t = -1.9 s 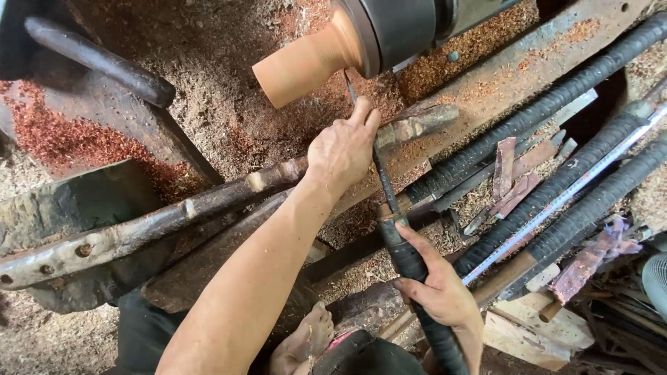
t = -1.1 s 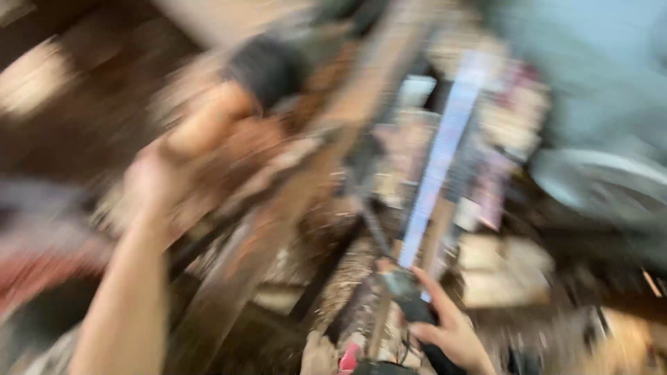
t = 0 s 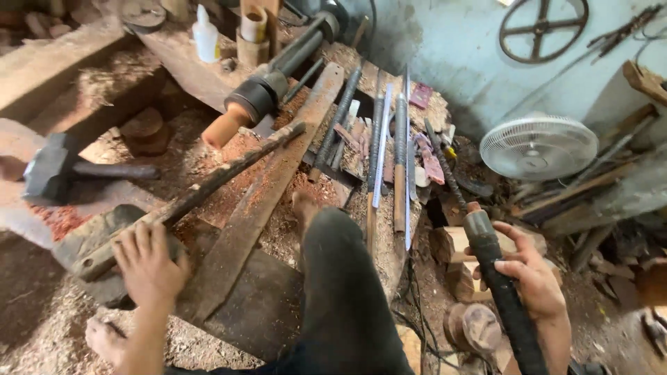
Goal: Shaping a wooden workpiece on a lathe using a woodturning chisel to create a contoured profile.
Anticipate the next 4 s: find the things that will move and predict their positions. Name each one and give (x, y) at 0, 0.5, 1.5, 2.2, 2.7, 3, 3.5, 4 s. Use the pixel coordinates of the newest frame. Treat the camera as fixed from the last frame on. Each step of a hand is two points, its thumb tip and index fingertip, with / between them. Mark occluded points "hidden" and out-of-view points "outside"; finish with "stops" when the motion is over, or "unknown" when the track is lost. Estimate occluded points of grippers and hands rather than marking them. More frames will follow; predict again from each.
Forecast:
woodturning chisel with black wrapped handle: (482, 235) (426, 211) hidden (288, 228) (287, 230) (313, 280) (325, 295) (330, 307)
long wooden tool rest bar with holes: (188, 200) (187, 203) (211, 227) (173, 205) (189, 176) (196, 158) stops
left hand: (189, 255)/(165, 226) (302, 267)/(298, 264) (233, 207)/(225, 177) (181, 201)/(208, 180) (229, 183)/(241, 172) stops
right hand: (495, 267)/(490, 225) (441, 233)/(425, 197) unknown

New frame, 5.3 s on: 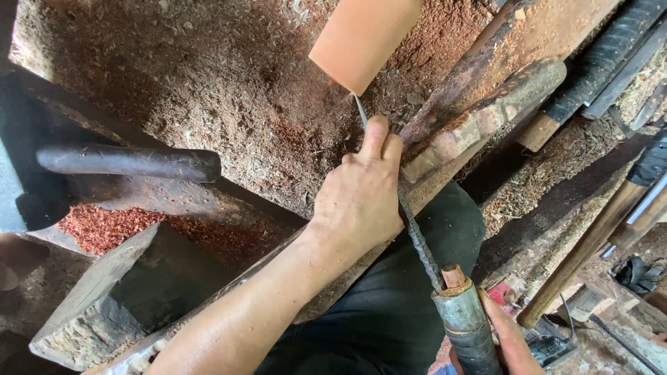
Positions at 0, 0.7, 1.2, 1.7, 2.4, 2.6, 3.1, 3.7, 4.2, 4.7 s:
woodturning chisel with black wrapped handle: (460, 309) (456, 307) (462, 303) (460, 298) (462, 294) (462, 291) (470, 291) (471, 287) (473, 282) (468, 281)
left hand: (376, 205)/(389, 156) (372, 205)/(390, 145) (375, 202)/(389, 149) (379, 200)/(389, 147) (383, 201)/(388, 144) (382, 201)/(389, 144) (381, 198)/(389, 146) (381, 199)/(388, 141) stops
right hand: (476, 313)/(465, 284) (480, 302)/(469, 284) (481, 307)/(470, 278) (485, 307)/(477, 277) (482, 285)/(469, 272) (478, 275)/(464, 273) (491, 278)/(460, 293) (490, 282)/(480, 263) (492, 275)/(479, 262) (466, 331)/(486, 259)

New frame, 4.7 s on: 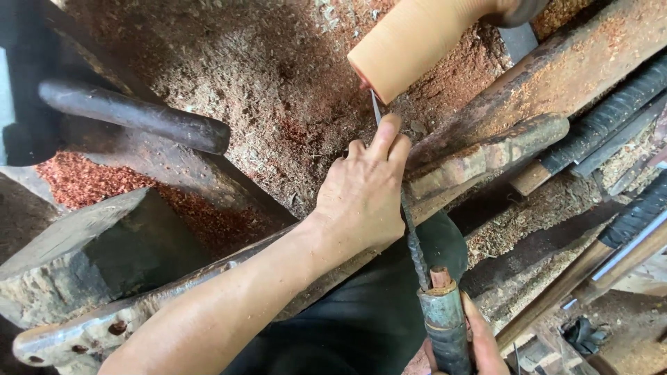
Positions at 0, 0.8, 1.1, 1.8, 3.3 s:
right hand: (433, 355)/(461, 289) (452, 308)/(429, 315) (455, 309)/(438, 318) (436, 359)/(466, 286) (439, 358)/(455, 275)

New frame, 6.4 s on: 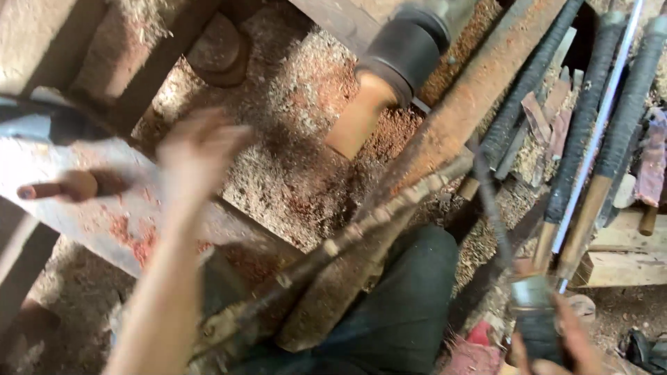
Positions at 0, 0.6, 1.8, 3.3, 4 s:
woodturning chisel with black wrapped handle: (532, 297) (462, 324) (427, 296) (421, 289) (430, 284)
left hand: (220, 146)/(218, 136) (356, 152)/(323, 133) (370, 229)/(374, 208) stops
right hand: (547, 354)/(552, 296) (480, 341)/(470, 312) (434, 352)/(445, 285) (428, 345)/(437, 282) (443, 339)/(445, 274)

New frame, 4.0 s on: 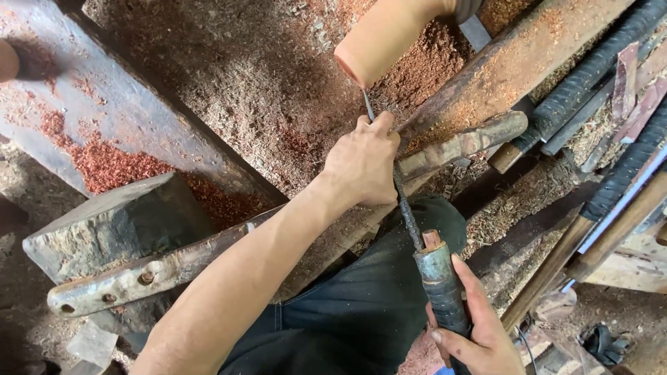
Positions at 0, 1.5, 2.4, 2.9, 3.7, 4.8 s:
woodturning chisel with black wrapped handle: (435, 266) (447, 269) (464, 277) (436, 266) (447, 258) (450, 256)
long wooden tool rest bar with holes: (292, 211) (277, 223) (278, 219) (263, 216) stops
left hand: (378, 184)/(385, 159) (369, 195)/(398, 171) (379, 176)/(399, 143) (380, 177)/(388, 160) (385, 173)/(383, 158) (387, 174)/(386, 156)
right hand: (435, 330)/(454, 256) (455, 334)/(466, 259) (485, 346)/(483, 270) (432, 334)/(460, 261) (456, 323)/(468, 251) (458, 325)/(471, 250)

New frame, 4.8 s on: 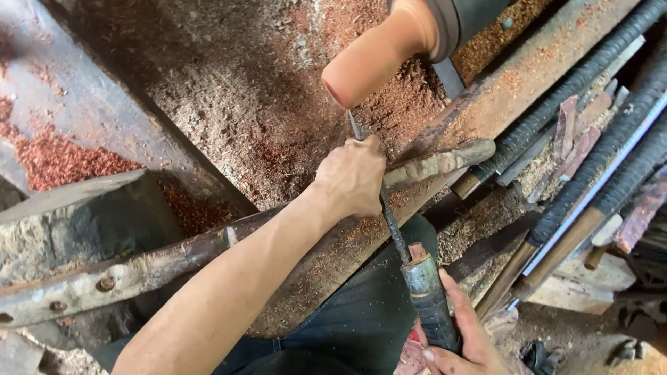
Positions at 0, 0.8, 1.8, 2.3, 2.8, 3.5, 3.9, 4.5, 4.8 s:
woodturning chisel with black wrapped handle: (421, 277) (417, 281) (427, 271) (417, 279) (409, 283) (425, 274) (427, 270) (423, 274) (413, 280)
right hand: (425, 345)/(438, 271) (416, 343)/(433, 274) (438, 341)/(441, 264) (421, 348)/(435, 273) (402, 351)/(430, 280) (436, 344)/(441, 265) (443, 337)/(439, 258) (435, 345)/(435, 266) (413, 350)/(428, 275)

